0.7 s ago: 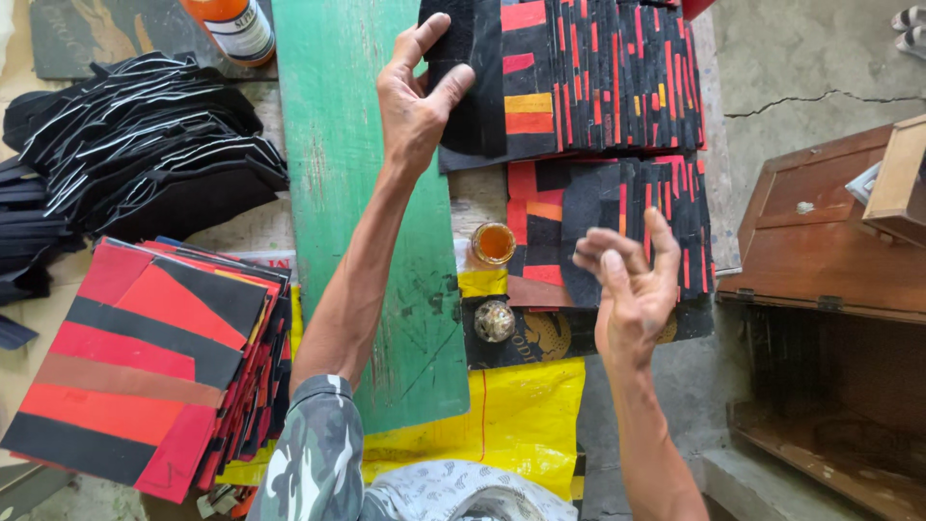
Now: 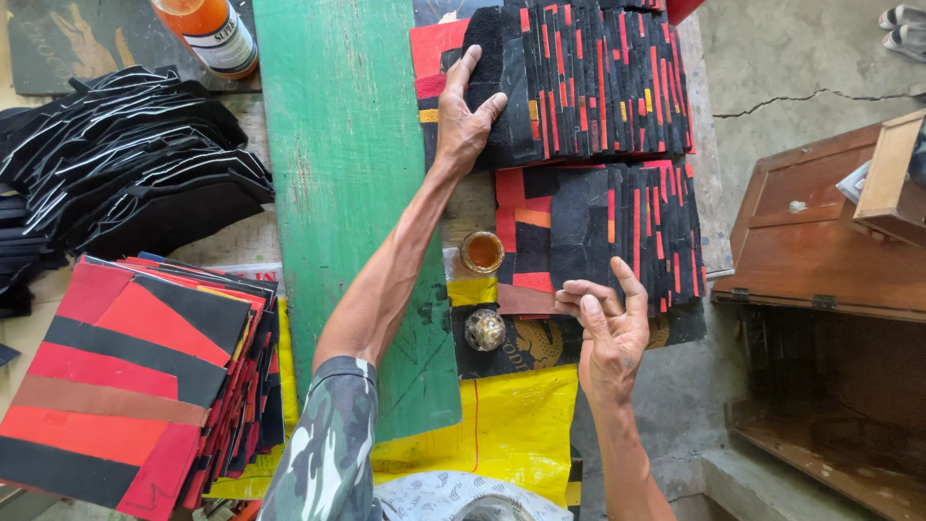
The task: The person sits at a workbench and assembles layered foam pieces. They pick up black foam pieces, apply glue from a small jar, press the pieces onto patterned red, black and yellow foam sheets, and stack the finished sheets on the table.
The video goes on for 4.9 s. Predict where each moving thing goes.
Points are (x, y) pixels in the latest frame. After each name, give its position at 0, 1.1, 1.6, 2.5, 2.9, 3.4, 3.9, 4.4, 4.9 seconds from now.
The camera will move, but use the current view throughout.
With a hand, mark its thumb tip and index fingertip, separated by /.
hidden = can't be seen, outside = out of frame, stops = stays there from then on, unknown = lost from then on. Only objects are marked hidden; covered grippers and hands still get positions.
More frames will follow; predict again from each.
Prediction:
patterned foam sheet with black foam piece attached: (472, 87) (472, 114) stops
red and black patchwork sheet with brown stripe: (123, 388) (123, 388) (114, 382) (184, 362) (376, 347) (402, 361) (411, 350) (407, 354) (451, 377)
left hand: (509, 94)/(476, 40) (511, 110)/(461, 32) (240, 348)/(197, 316) (140, 407)/(57, 406) (348, 324)/(287, 280) (385, 364)/(378, 324) (393, 355)/(389, 334) (373, 354)/(373, 315) (423, 377)/(432, 338)
right hand: (588, 299)/(614, 258) (593, 315)/(618, 274) (565, 333)/(581, 291) (535, 288)/(514, 266) (517, 265)/(486, 255) (519, 271)/(490, 267) (517, 262)/(494, 265) (533, 292)/(529, 263) (545, 337)/(560, 296)

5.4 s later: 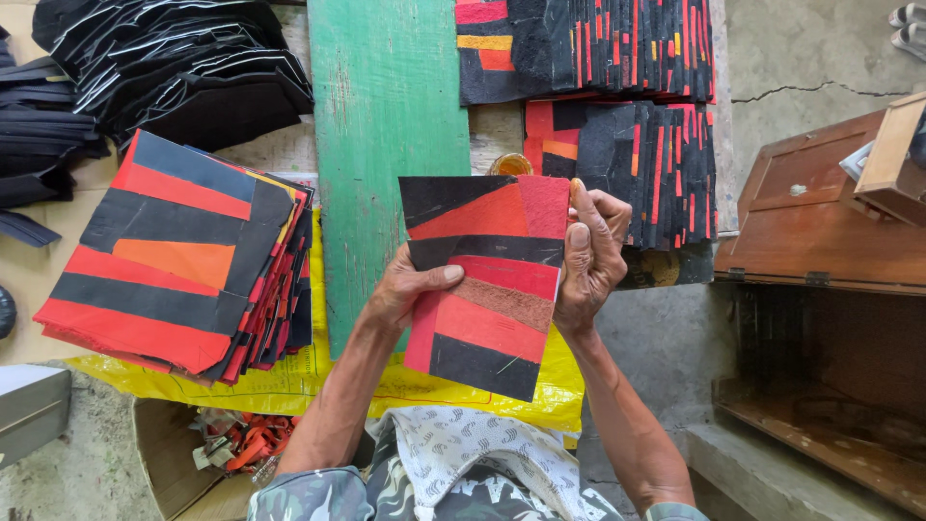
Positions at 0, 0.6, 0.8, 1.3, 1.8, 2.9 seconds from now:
red and black patchwork sheet with brown stripe: (483, 278) (477, 274) (472, 263) (470, 247) (464, 239) (471, 258)
left hand: (454, 274)/(461, 246) (449, 269)/(453, 241) (448, 261)/(451, 232) (445, 252)/(447, 225) (440, 247)/(442, 216) (448, 257)/(454, 222)
right hand: (575, 225)/(577, 186) (571, 228)/(573, 187) (562, 236)/(564, 198) (555, 250)/(552, 213) (547, 258)/(545, 223) (570, 242)/(559, 184)

